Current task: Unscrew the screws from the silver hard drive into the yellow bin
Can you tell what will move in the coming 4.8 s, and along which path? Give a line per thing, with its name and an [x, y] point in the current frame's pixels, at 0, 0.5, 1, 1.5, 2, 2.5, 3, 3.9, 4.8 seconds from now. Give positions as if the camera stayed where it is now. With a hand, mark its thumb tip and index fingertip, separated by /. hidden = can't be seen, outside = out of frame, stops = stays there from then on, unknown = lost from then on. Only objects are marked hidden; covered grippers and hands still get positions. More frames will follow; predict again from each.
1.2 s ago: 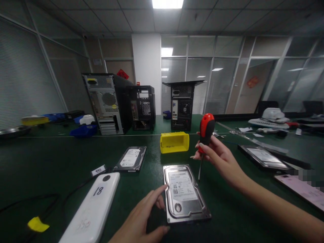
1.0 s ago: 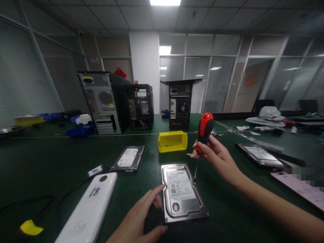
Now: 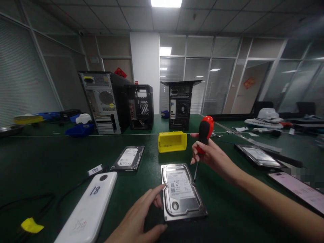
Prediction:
left hand: [160, 229]/[165, 186] [159, 229]/[165, 186] [160, 231]/[165, 187] [160, 229]/[166, 187] [161, 227]/[165, 187] [166, 233]/[165, 187] [201, 212]/[186, 167] [189, 204]/[183, 176] [190, 204]/[182, 173]
right hand: [198, 142]/[192, 136] [184, 138]/[192, 128] [186, 131]/[196, 121] [191, 120]/[200, 118] [200, 114]/[193, 122] [200, 118]/[194, 119] [209, 117]/[197, 111] [198, 118]/[191, 120] [197, 122]/[196, 126]

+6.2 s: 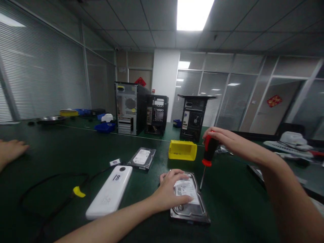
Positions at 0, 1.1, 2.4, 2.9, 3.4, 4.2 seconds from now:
left hand: [192, 202]/[189, 178] [192, 204]/[189, 180] [206, 194]/[201, 192] [207, 198]/[199, 192] [207, 195]/[199, 189] [207, 196]/[199, 189]
right hand: [209, 130]/[205, 139] [205, 135]/[210, 140] [205, 139]/[208, 139] [204, 139]/[207, 139] [205, 140]/[208, 139] [206, 141]/[208, 141]

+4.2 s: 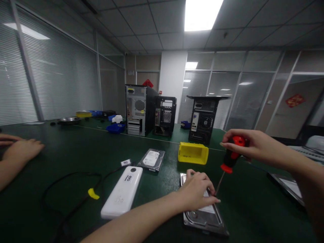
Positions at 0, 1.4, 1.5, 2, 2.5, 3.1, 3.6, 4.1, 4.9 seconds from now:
left hand: [224, 206]/[214, 197] [214, 195]/[217, 199] [214, 195]/[216, 199] [214, 195]/[216, 199] [214, 195]/[216, 199] [213, 195]/[215, 198] [214, 196]/[216, 199] stops
right hand: [223, 146]/[224, 146] [220, 147]/[221, 145] [220, 147]/[222, 144] [219, 147]/[221, 146] [225, 137]/[217, 141] [224, 132]/[214, 138] [217, 137]/[220, 145] [224, 127]/[219, 143] [219, 134]/[226, 145]

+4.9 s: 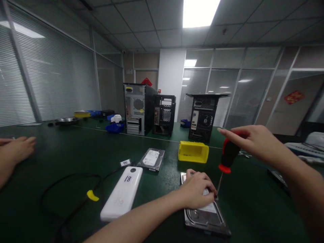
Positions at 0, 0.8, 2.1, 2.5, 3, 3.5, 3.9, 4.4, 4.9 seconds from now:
right hand: [220, 132]/[227, 143] [216, 133]/[216, 139] [223, 133]/[215, 133] [218, 137]/[215, 139] [220, 134]/[215, 138] [219, 136]/[219, 141] [223, 140]/[219, 139] [223, 137]/[215, 135] [222, 139]/[223, 146]

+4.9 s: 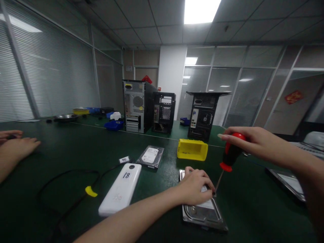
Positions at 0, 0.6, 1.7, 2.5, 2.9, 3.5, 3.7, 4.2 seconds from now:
right hand: [222, 136]/[222, 144] [225, 139]/[228, 147] [216, 138]/[217, 141] [220, 136]/[220, 142] [229, 128]/[226, 141] [221, 134]/[226, 147] [219, 134]/[217, 135] [218, 132]/[216, 133]

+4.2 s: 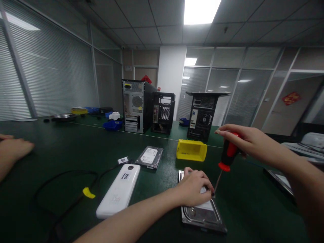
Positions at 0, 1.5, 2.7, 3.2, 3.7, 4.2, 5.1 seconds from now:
left hand: [214, 194]/[213, 195] [213, 192]/[214, 195] [210, 189]/[215, 193] stops
right hand: [218, 133]/[215, 133] [219, 136]/[231, 147] [223, 134]/[221, 143] [219, 135]/[221, 144] [220, 132]/[223, 141] [217, 133]/[216, 137] [220, 132]/[217, 135]

